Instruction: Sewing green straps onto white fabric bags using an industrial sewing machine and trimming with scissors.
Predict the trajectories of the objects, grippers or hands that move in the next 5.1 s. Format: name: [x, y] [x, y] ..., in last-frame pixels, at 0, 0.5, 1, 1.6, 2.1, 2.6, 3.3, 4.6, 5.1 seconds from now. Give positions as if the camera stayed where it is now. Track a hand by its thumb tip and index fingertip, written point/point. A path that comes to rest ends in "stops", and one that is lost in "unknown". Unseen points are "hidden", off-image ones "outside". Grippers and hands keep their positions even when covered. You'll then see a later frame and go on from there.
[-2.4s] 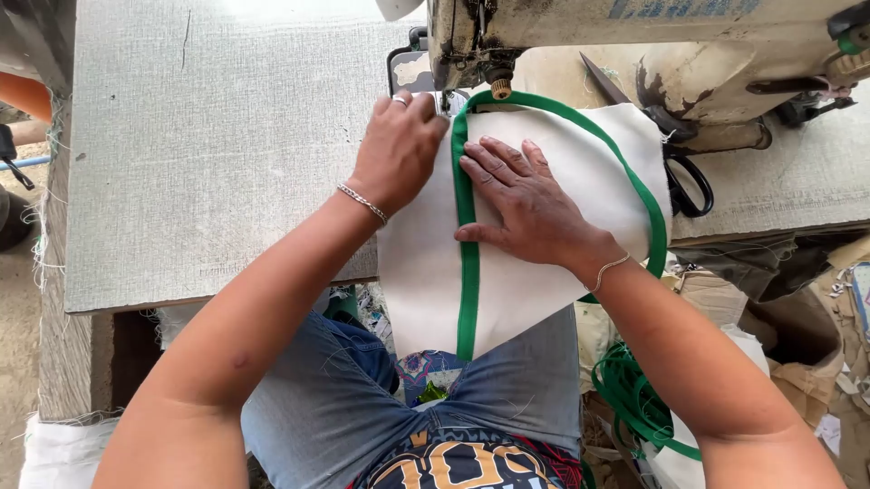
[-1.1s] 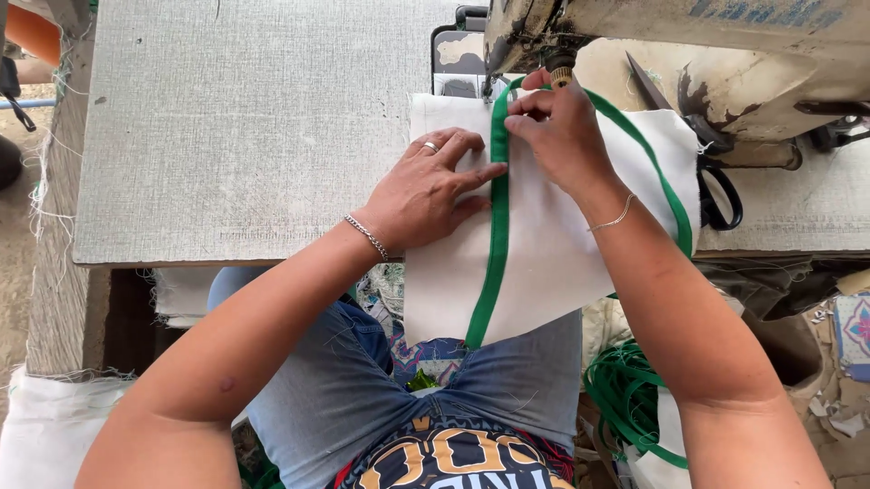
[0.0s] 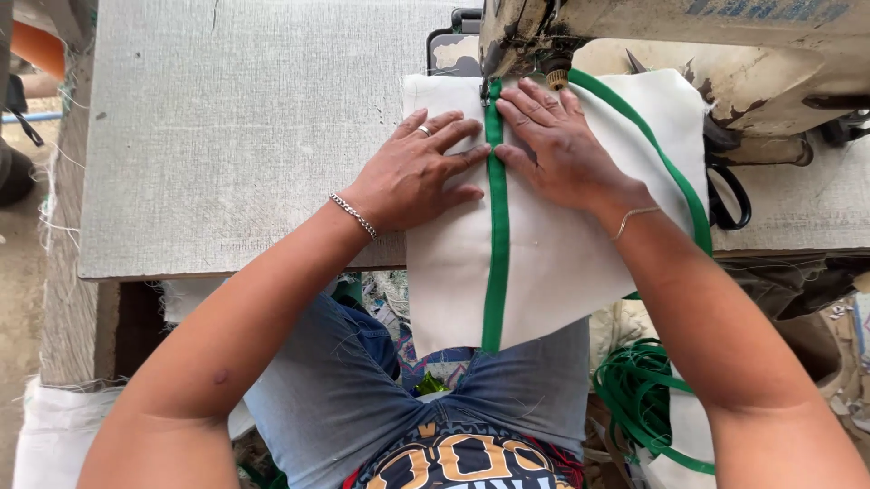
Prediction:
white fabric bag panel: [551, 206] [553, 198] [563, 197] [559, 202] [555, 199] [553, 192] [550, 181] [538, 146] [539, 111]
long green strap: [639, 129] [645, 136] [655, 149] [695, 209] [673, 168] [671, 177] [663, 170] [632, 154] [639, 157]
left hand: [484, 195]/[492, 147] [481, 174]/[489, 132] [478, 168]/[492, 137] [488, 243]/[503, 213] [480, 243]/[499, 213] [479, 243]/[497, 211] [488, 262]/[500, 232] [473, 288]/[496, 245] [474, 244]/[488, 199]
right hand: [500, 148]/[497, 101] [496, 129]/[493, 83] [499, 126]/[496, 78] [521, 326]/[499, 302] [615, 256]/[645, 213] [756, 168]/[800, 138] [512, 313]/[495, 290] [494, 302]/[496, 252] [492, 249]/[498, 198]

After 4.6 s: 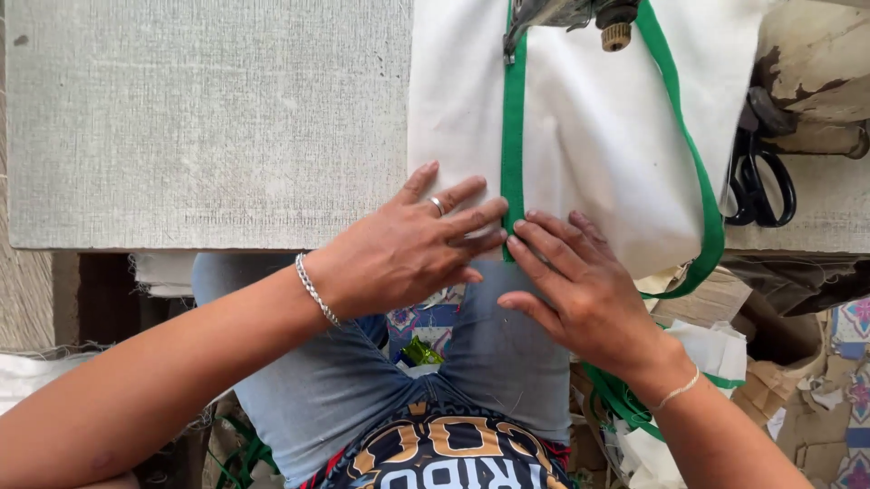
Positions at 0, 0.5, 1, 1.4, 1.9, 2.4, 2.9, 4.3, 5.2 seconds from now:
white fabric bag panel: [571, 122] [576, 78] [569, 60] [655, 71] [574, 65] [366, 296] [513, 205] [531, 192] [537, 196]
long green strap: [687, 143] [698, 145] [681, 131] [682, 10] [679, 125] [271, 434] [388, 376] [404, 357] [456, 346]
left hand: [480, 284]/[508, 235] [484, 234]/[504, 181] [479, 148]/[504, 110] [489, 49]/[493, 47] outside [464, 214]/[449, 200] [431, 209]/[427, 139] [443, 205]/[431, 117] [452, 207]/[438, 104]
right hand: [501, 300]/[508, 245] [504, 240]/[515, 180] [510, 165]/[515, 105] [508, 113]/[522, 46] [684, 169]/[685, 139] [518, 232]/[508, 195] [563, 192]/[584, 134] [591, 146]/[621, 84] [589, 323]/[596, 321]

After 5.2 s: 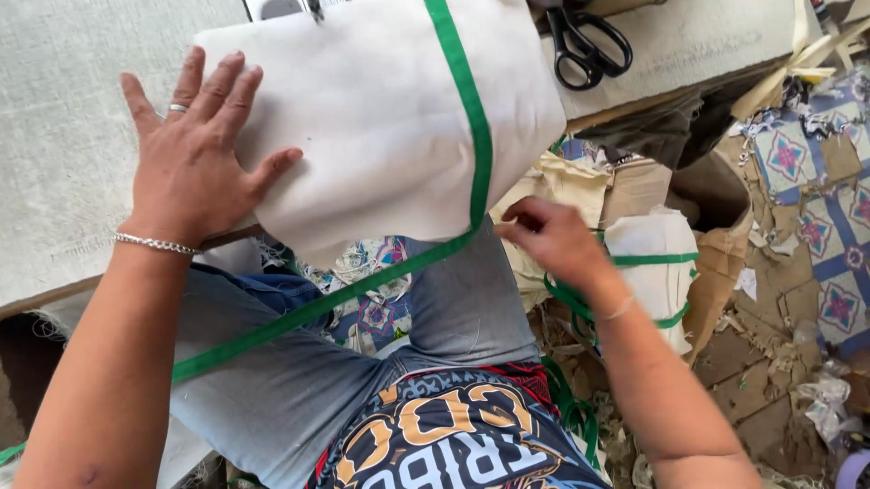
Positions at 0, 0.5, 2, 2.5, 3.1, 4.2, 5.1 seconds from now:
white fabric bag panel: [387, 122] [386, 125] [396, 129] [382, 136] [375, 135] [388, 145] [388, 145]
long green strap: [367, 285] [301, 332] [337, 309] [371, 293] [359, 304] [373, 284] [399, 317]
black-handled scissors: [564, 20] [564, 20] outside [612, 60] [539, 334] [573, 39] [645, 10]
left hand: [298, 152]/[255, 66] [457, 259]/[469, 229] [469, 240]/[469, 242] [471, 244]/[468, 248] [454, 234]/[459, 242] [368, 326]/[353, 284] [358, 341]/[366, 343]
right hand: [498, 229]/[506, 226] [509, 232]/[505, 230] [576, 69]/[579, 11] [602, 116]/[647, 99] [592, 378]/[550, 361] [573, 93]/[637, 86] [641, 70]/[666, 27]

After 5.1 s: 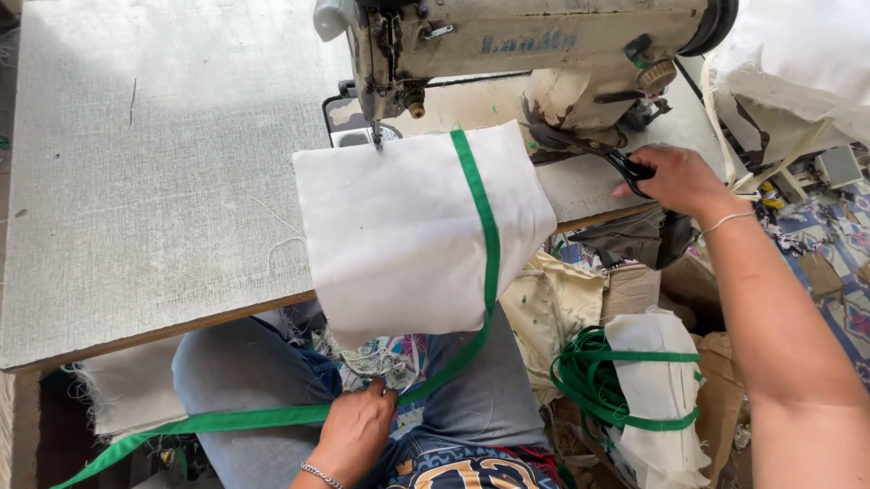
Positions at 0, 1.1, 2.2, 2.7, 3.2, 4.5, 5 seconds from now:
long green strap: [415, 394] [497, 427] [495, 451] [470, 418] [448, 426] [422, 451] [438, 431]
left hand: [376, 413]/[384, 415] [463, 460]/[457, 454] outside outside outside [362, 202]/[335, 190] [379, 203]/[373, 174]
right hand: [614, 193]/[630, 165] [525, 365]/[511, 380] [517, 385]/[534, 374] [507, 389]/[512, 381] [503, 387]/[519, 360] [382, 340]/[378, 318] [405, 286]/[398, 268]

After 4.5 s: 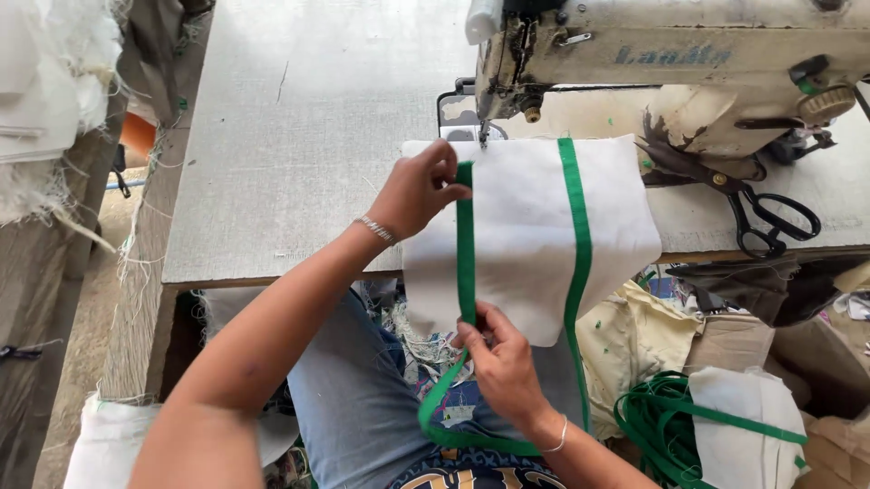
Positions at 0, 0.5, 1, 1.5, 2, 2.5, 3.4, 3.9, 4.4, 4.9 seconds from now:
white fabric bag panel: [523, 234] [522, 226] [517, 227] [519, 228] [522, 230] [521, 229] [521, 229] [526, 223] [523, 224] [529, 254]
long green strap: [483, 441] [502, 427] [500, 414] [507, 407] [513, 406] [517, 408] [519, 422] [466, 378] [507, 470] [507, 466]
left hand: [468, 193]/[446, 177] [483, 197]/[481, 168] [489, 203]/[484, 167] [490, 203]/[484, 166] [491, 202]/[483, 166] [487, 194]/[480, 158] [488, 185]/[478, 146] [443, 272]/[451, 268] [472, 335]/[471, 327] [494, 368]/[489, 361]
right hand: [463, 327]/[461, 306] [493, 280]/[489, 262] [509, 202]/[523, 179] [518, 201]/[530, 161] [520, 201]/[531, 162] [521, 200]/[530, 163] [526, 197]/[532, 153] [440, 391]/[470, 352] [492, 433]/[473, 422] [490, 418]/[476, 423]

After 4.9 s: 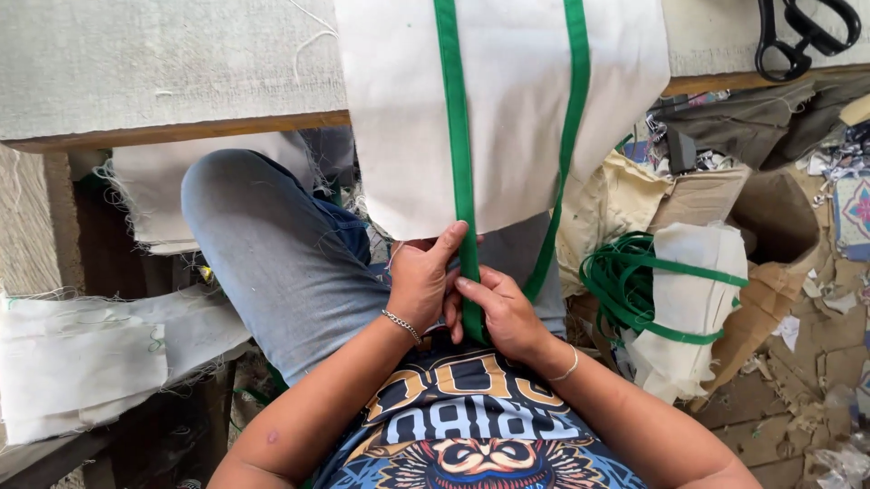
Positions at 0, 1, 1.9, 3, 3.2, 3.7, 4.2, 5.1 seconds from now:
white fabric bag panel: [503, 88] [489, 88] [494, 87] [506, 65] [500, 62] outside outside outside
long green strap: [476, 326] [485, 339] [488, 335] [509, 333] [512, 317] [505, 256] [512, 172] [511, 136]
left hand: [461, 229]/[456, 224] [472, 232]/[463, 225] [469, 233]/[453, 217] [434, 106]/[454, 64] [424, 112]/[449, 73] [411, 56]/[443, 17] outside [415, 24]/[441, 0]
right hand: [458, 281]/[442, 288] [469, 222]/[477, 219] [477, 238]/[476, 234] [487, 243]/[479, 237] [490, 241]/[477, 233] [484, 160]/[469, 160] [459, 49]/[458, 55] [457, 20]/[468, 33]

